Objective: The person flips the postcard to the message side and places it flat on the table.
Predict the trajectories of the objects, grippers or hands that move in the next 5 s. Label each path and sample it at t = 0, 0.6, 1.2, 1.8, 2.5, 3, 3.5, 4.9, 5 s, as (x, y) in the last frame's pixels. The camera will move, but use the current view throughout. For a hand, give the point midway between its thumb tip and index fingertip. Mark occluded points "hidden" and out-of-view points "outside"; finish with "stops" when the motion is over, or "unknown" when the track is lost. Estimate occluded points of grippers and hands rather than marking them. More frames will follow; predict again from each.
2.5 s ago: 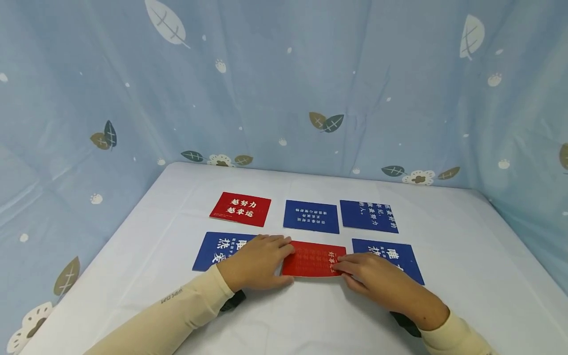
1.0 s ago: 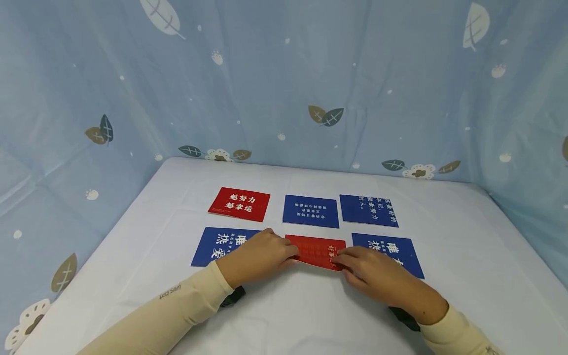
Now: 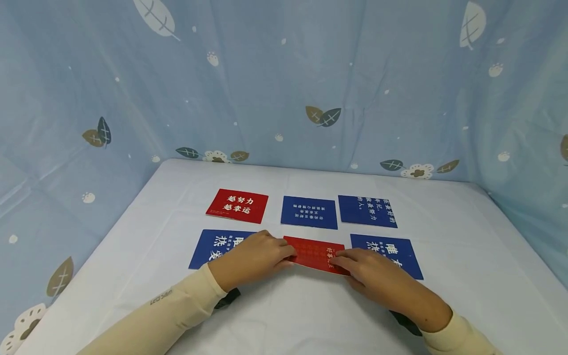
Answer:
left hand: (291, 267) (291, 268) (293, 269) (294, 266) (294, 264) (295, 261) (294, 260) (296, 247) (296, 246)

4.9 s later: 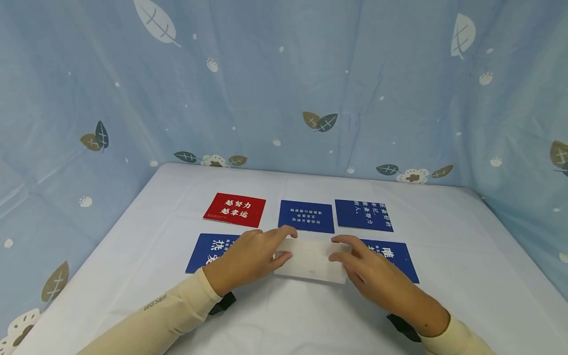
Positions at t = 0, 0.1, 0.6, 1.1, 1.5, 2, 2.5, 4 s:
left hand: (293, 250) (293, 249) (293, 258) (289, 264) (289, 268) (285, 272) (285, 274) unknown
right hand: (336, 268) (335, 268) (330, 267) (328, 278) (327, 280) (329, 281) (329, 283) (345, 275)

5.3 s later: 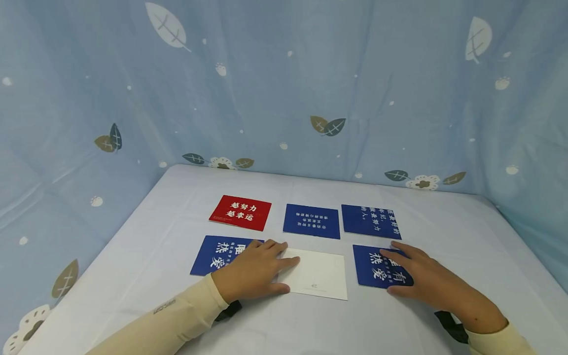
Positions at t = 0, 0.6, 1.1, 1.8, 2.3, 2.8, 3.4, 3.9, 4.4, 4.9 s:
blue postcard with four large white characters: (388, 267) (388, 267) (391, 269) (389, 271) (389, 274) (388, 271) (387, 266) (387, 259) (388, 254) (390, 258)
left hand: (293, 279) (305, 271) (360, 278) (369, 286) (369, 286) (366, 284) (365, 279) (363, 264) (366, 250) (370, 247)
right hand: (383, 276) (387, 277) (387, 279) (387, 284) (389, 287) (389, 284) (393, 279) (397, 269) (401, 256) (402, 248)

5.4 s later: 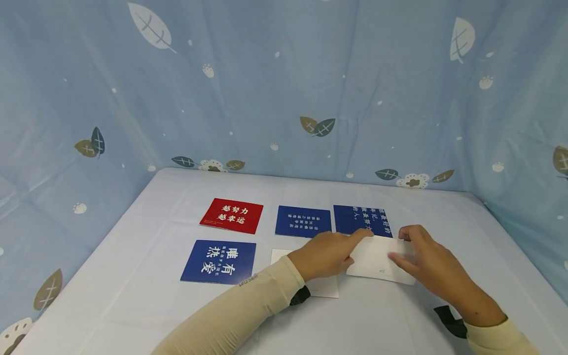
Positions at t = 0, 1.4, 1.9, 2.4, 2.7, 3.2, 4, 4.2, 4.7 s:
left hand: (363, 251) (359, 272) (355, 281) (354, 282) (355, 281) (355, 242) (346, 228) stops
right hand: (396, 249) (384, 265) (383, 270) (383, 261) (380, 239) (375, 230) stops

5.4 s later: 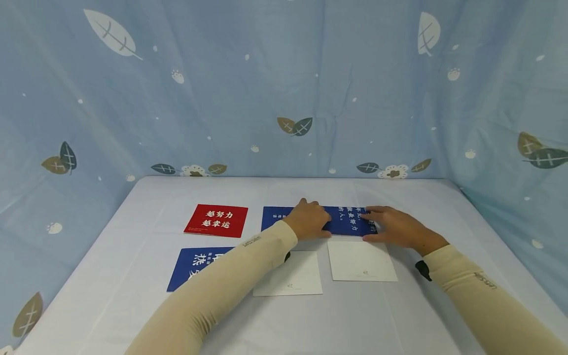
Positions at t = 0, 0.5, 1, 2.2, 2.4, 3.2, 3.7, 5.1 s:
left hand: (329, 231) (329, 233) (330, 226) (331, 214) (330, 210) (334, 209) (335, 213) (304, 215)
right hand: (363, 231) (366, 231) (369, 223) (374, 214) (374, 211) (369, 205) (366, 211) (364, 222)

